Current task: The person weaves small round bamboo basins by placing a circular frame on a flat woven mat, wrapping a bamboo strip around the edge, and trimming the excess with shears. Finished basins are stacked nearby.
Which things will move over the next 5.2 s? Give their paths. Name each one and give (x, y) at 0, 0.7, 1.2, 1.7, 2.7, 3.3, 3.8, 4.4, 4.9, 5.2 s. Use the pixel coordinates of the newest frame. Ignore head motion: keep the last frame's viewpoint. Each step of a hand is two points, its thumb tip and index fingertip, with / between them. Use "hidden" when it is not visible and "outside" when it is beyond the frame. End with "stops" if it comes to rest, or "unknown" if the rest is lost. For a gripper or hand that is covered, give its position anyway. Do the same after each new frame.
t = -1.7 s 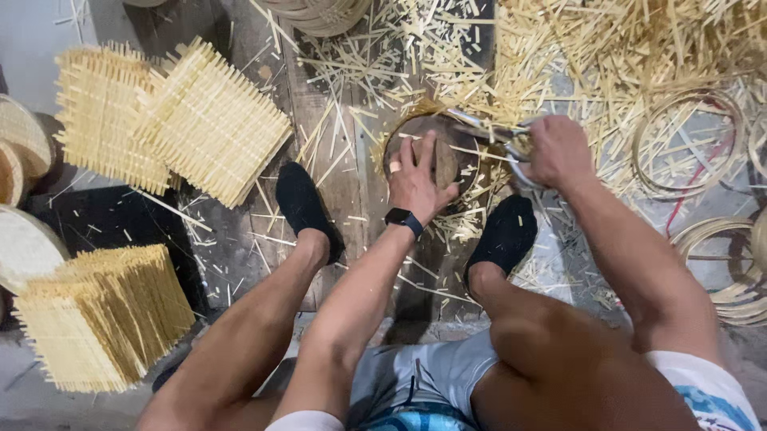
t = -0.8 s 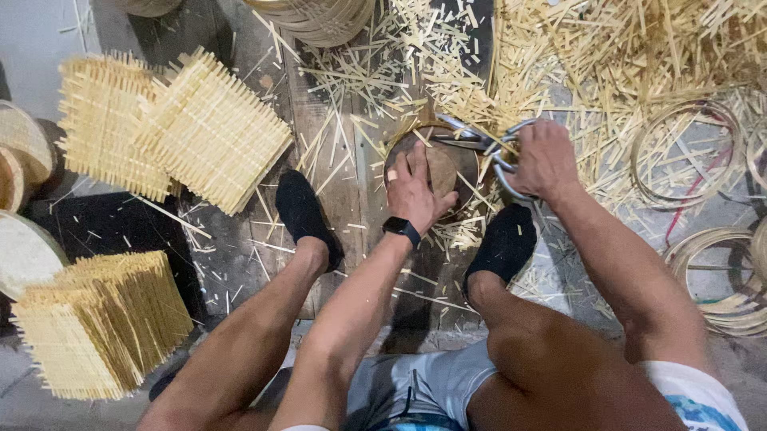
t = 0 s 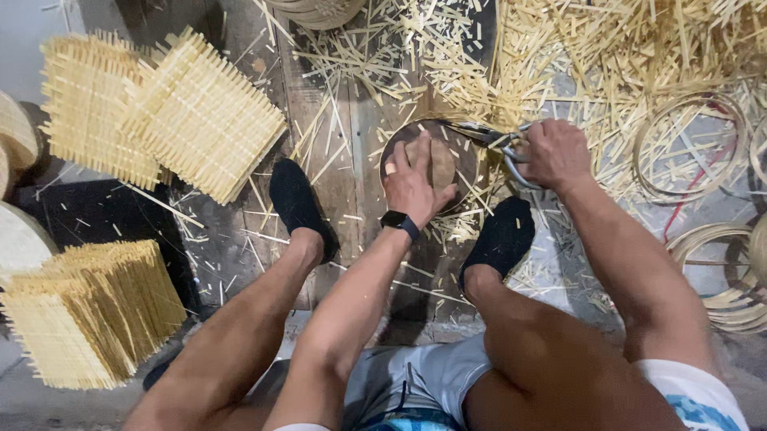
large metal shears: (499, 142) (485, 143) (591, 122) (603, 97) stops
round wooden mold with knob: (429, 165) (428, 174) (442, 179) (439, 192) (437, 173) (448, 133) (450, 152) (489, 155) (584, 141) (578, 139)
round woven bamboo basin: (429, 165) (428, 175) (442, 181) (441, 190) (440, 174) (453, 140) (447, 156) (454, 146) (424, 134) (454, 83)
left hand: (453, 191)/(425, 128) (428, 210)/(455, 155) (454, 184)/(426, 154) (438, 146)/(437, 142) (401, 158)/(400, 159) (429, 173)/(432, 177) (407, 171)/(396, 177) (418, 128)/(426, 134) (477, 159)/(464, 136) (427, 139)/(448, 121)
right hand: (513, 157)/(540, 145) (506, 150)/(527, 143) (575, 152)/(618, 136) (478, 173)/(485, 168) (481, 170)/(490, 168) (481, 165)/(480, 172) (476, 167)/(510, 138) (511, 156)/(508, 144) (552, 148)/(632, 109) (549, 145)/(622, 108)

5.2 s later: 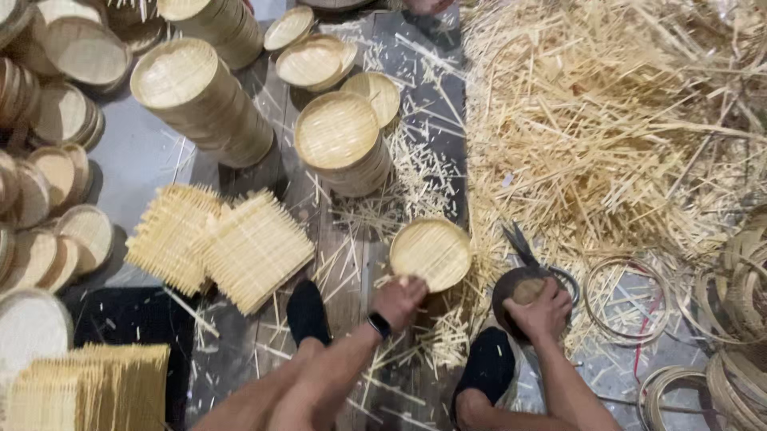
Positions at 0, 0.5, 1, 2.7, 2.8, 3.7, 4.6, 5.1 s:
round wooden mold with knob: (527, 300) (523, 295) (523, 293) (498, 278) (462, 281) (413, 281) hidden hidden
round woven bamboo basin: (430, 254) (329, 113) (322, 114) (325, 122) stops
square woven bamboo mat: (253, 251) (253, 251) (253, 251) (253, 251) (253, 251) (228, 242) (410, 292) (411, 289)
left hand: (412, 293)/(427, 279) (316, 169)/(328, 157) (288, 156)/(303, 152) (360, 216)/(360, 208) (394, 256)/(391, 262) (257, 274)/(253, 271) (389, 328)/(382, 320) (370, 303)/(366, 301)
right hand: (506, 303)/(551, 278) (500, 298)/(544, 271) (501, 297)/(544, 270) (505, 279)/(511, 261) (494, 272)/(473, 264) (459, 295)/(454, 299) (441, 298)/(447, 297) (440, 291)/(451, 293)

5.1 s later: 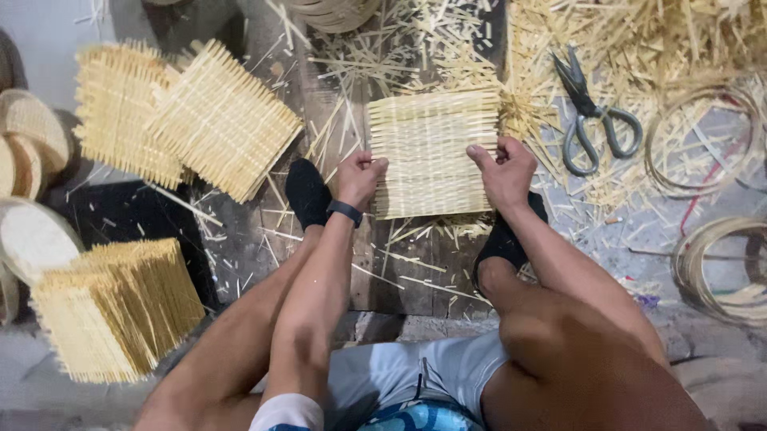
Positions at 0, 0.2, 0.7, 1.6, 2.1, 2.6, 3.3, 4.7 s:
square woven bamboo mat: (434, 152) (440, 154) (451, 156) stops
thin bamboo ring: (703, 139) (703, 139) (755, 155) (573, 309) (479, 326) (458, 287) (441, 223) (442, 169)
left hand: (384, 163)/(378, 160) (383, 165)/(372, 158) (368, 162)/(353, 153) (374, 158)/(413, 194) (399, 132)/(396, 172) (371, 131)/(380, 168) (367, 125)/(374, 156) (403, 158)/(394, 152)
right hand: (470, 150)/(485, 151) (493, 147)/(506, 140) (679, 191)/(683, 189) outside/(705, 66) (576, 161)/(559, 212) (600, 142)/(565, 193) (544, 141)/(521, 167) (496, 147)/(504, 141)

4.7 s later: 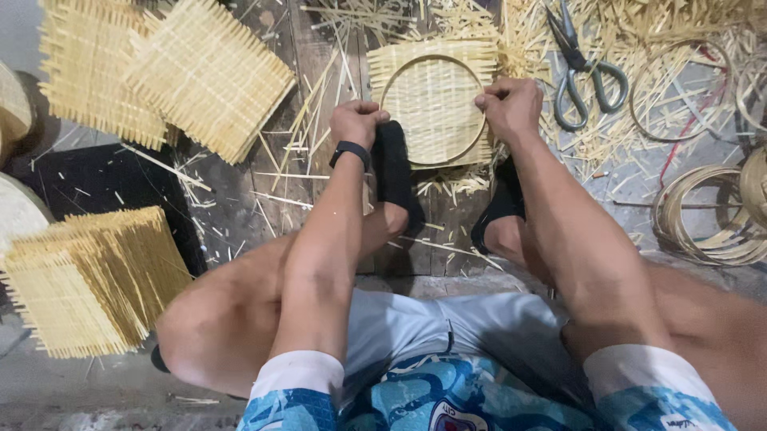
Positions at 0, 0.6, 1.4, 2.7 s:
square woven bamboo mat: (433, 103) (433, 103) (452, 98) (430, 130)
left hand: (386, 113)/(376, 106) (382, 108)/(374, 100) (424, 62)/(426, 55) (385, 102)/(382, 122)
right hand: (481, 96)/(488, 89) (467, 114)/(475, 91) (413, 170)/(409, 124) (391, 77)/(411, 77)

